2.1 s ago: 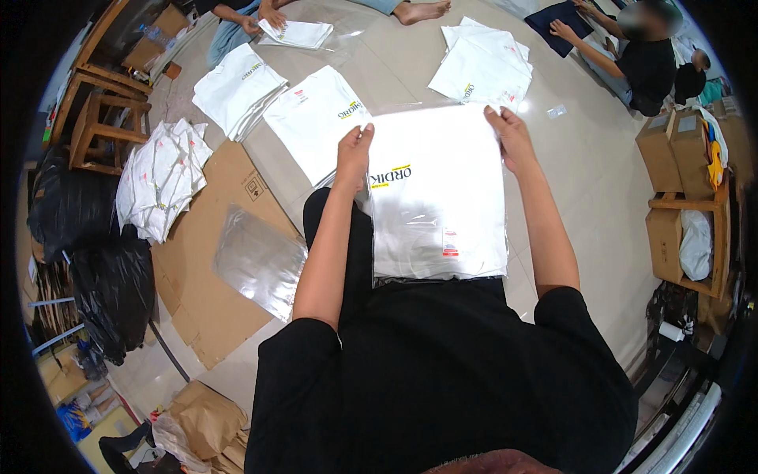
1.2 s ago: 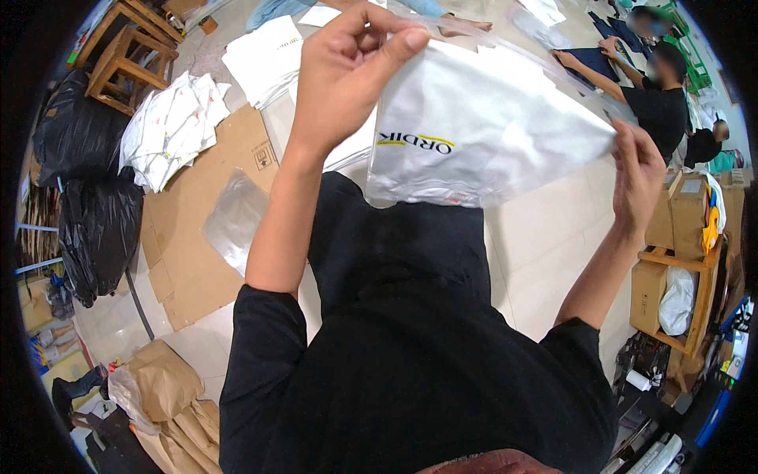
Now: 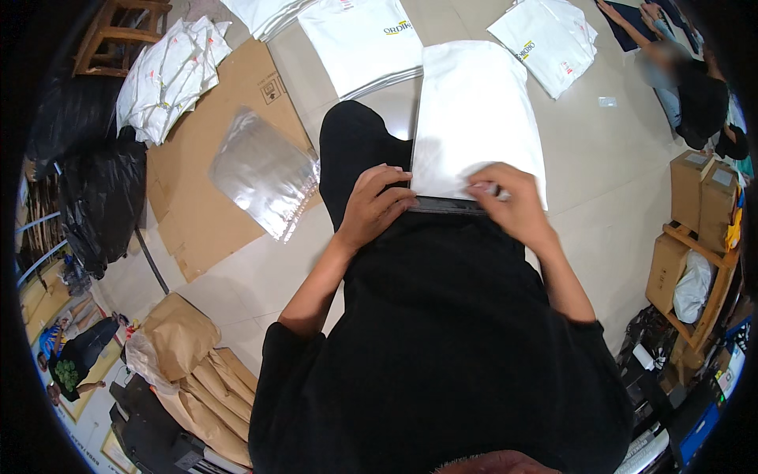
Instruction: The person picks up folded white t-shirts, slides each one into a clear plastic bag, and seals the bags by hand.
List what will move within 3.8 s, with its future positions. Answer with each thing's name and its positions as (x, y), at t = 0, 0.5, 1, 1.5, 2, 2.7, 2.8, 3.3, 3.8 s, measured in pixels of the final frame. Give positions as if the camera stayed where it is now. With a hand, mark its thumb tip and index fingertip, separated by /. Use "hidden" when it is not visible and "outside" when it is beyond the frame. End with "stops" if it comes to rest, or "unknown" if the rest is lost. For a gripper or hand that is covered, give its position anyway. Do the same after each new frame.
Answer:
white t-shirt in clear plastic bag: (476, 124) (478, 126) (476, 126) (480, 127) (477, 128) (481, 136) stops
left hand: (411, 203)/(410, 193) (409, 198)/(406, 190) (407, 204)/(403, 197) (410, 202)/(406, 196) (405, 207)/(403, 202) (395, 201)/(391, 199) (395, 199)/(391, 198) (394, 188)/(389, 189) (428, 184)/(425, 147)
right hand: (476, 192)/(477, 185) (413, 204)/(421, 199) (442, 231)/(451, 224) (419, 206)/(427, 199) (508, 257)/(511, 248) (538, 219)/(536, 208) (540, 218)/(537, 208) (549, 212)/(551, 219) (556, 207)/(551, 199)

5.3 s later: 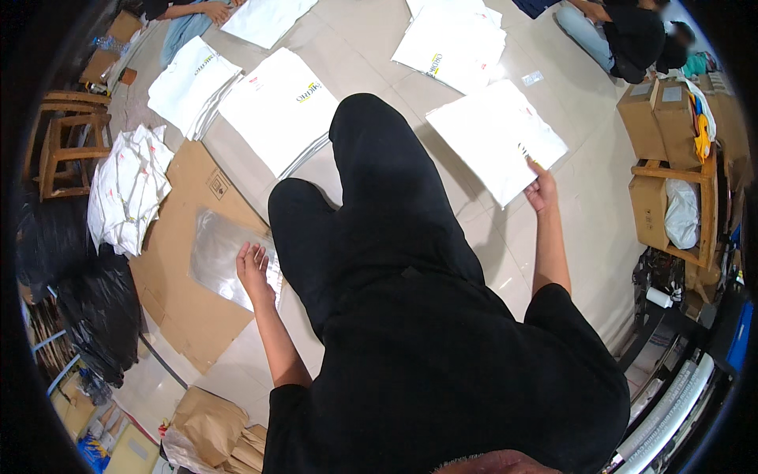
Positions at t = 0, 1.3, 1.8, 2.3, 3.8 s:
folded white t-shirt with logo: (278, 107) (278, 107) (277, 109) (282, 107) (264, 95)
left hand: (250, 248)/(249, 243) (283, 257)/(275, 257) (280, 169)/(270, 173) (301, 166)/(291, 172) (293, 59)/(294, 60)
right hand: (528, 158)/(525, 162) (348, 177)/(353, 171) (355, 115)/(363, 116) (363, 117)/(364, 119) (305, 74)/(303, 58)

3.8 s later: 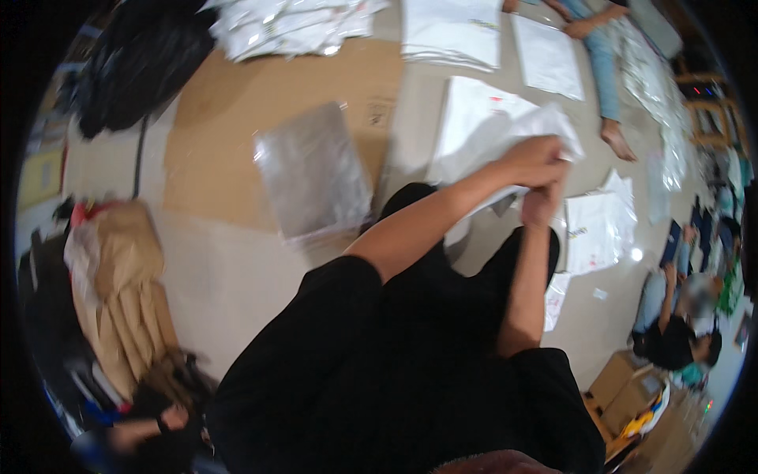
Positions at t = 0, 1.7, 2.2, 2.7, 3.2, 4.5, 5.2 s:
folded white t-shirt with logo: (521, 152) (517, 342) (527, 355) (529, 361) (518, 343) (536, 373) (524, 372)
clear plastic bag: (311, 172) (319, 169) (367, 194) (540, 297) (503, 250) (503, 270) (557, 285)
left hand: (563, 165)/(556, 157) (334, 197)/(334, 194) (412, 183)/(409, 167) (501, 345)/(516, 339) (490, 264)/(489, 253) (513, 291)/(522, 284) (544, 304)/(564, 286)
right hand: (547, 172)/(552, 151) (534, 310)/(539, 287) (543, 332)/(549, 299) (538, 333)/(542, 300) (526, 313)/(527, 288) (532, 342)/(538, 311) (523, 331)/(533, 304)

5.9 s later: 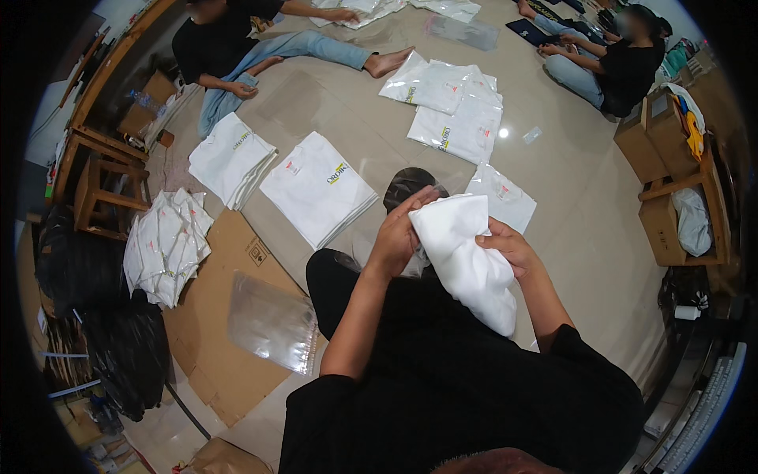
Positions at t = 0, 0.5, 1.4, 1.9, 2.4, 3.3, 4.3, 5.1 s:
folded white t-shirt with logo: (468, 258) (463, 275) (439, 234) (431, 229) (431, 220) (446, 209) (446, 212) (438, 233)
clear plastic bag: (403, 225) (414, 216) (440, 206) (440, 214) (436, 220) (440, 210) (439, 218) (436, 240)
left hand: (419, 203)/(433, 190) (470, 220)/(472, 188) (404, 227)/(420, 217) (405, 245)/(405, 251) (410, 252)/(410, 260) (398, 178)/(392, 168) (397, 198)/(386, 180) (349, 236)/(385, 210)
right hand: (478, 241)/(462, 218) (461, 236)/(449, 222) (452, 197)/(449, 198) (442, 237)/(453, 207) (450, 249)/(462, 228) (490, 238)/(492, 226) (481, 256)/(483, 244) (446, 283)/(429, 265)

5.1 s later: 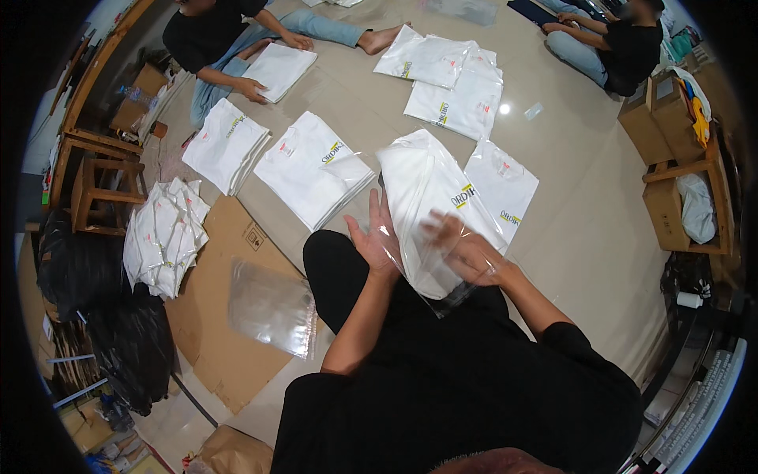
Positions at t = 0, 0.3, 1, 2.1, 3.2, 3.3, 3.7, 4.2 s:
folded white t-shirt with logo: (436, 211) (438, 201) (429, 199) (421, 212) (433, 228) (438, 229) (446, 220) (450, 156)
clear plastic bag: (434, 219) (433, 211) (427, 204) (421, 216) (433, 231) (438, 231) (446, 223) (450, 156)
left hand: (343, 216)/(381, 188) (368, 209)/(395, 183) (350, 203)/(373, 180) (348, 200)/(351, 187) (349, 252)/(341, 246) (354, 249)/(332, 239) (488, 178)/(486, 174) (380, 107)/(371, 98)
right hand: (444, 264)/(427, 245) (409, 201)/(415, 171) (378, 215)/(368, 186) (384, 230)/(369, 202) (516, 205)/(517, 214) (518, 204)/(517, 211) (513, 183)/(512, 183) (508, 207)/(508, 191)

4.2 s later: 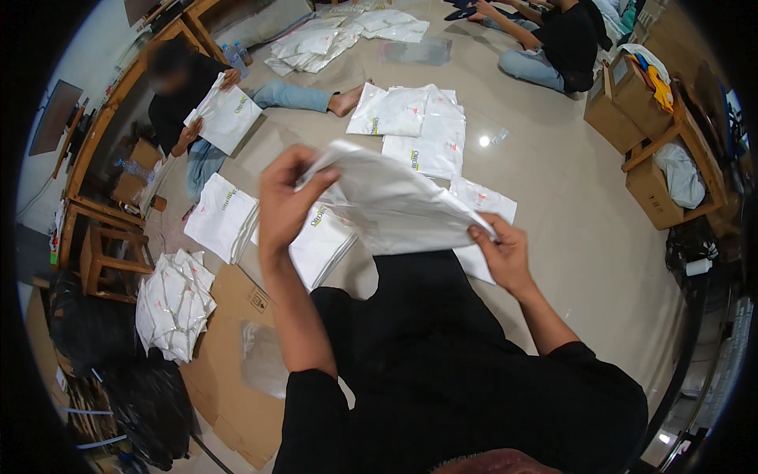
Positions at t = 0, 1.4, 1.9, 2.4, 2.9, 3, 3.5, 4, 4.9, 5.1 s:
folded white t-shirt with logo: (403, 201) (406, 248) (407, 258) (400, 261) (404, 257) (401, 256) (409, 260) stops
clear plastic bag: (403, 201) (407, 252) (409, 262) (402, 265) (406, 260) (403, 259) (410, 264) stops
left hand: (334, 173)/(326, 166) (375, 329)/(390, 314) (393, 342)/(392, 329) (382, 334)/(373, 329) (390, 336)/(384, 329) (394, 339)/(387, 332) (391, 345)/(388, 341) (383, 341)/(378, 339) (375, 323)/(373, 323) (374, 320)/(369, 321)
right hand: (471, 234)/(468, 220) (490, 284)/(475, 276) (494, 290)/(488, 280) (387, 339)/(392, 331) (396, 340)/(397, 331) (398, 344)/(401, 333) (518, 306)/(518, 295) (499, 293)/(494, 286) (499, 281)/(503, 280) (505, 273)/(505, 273)

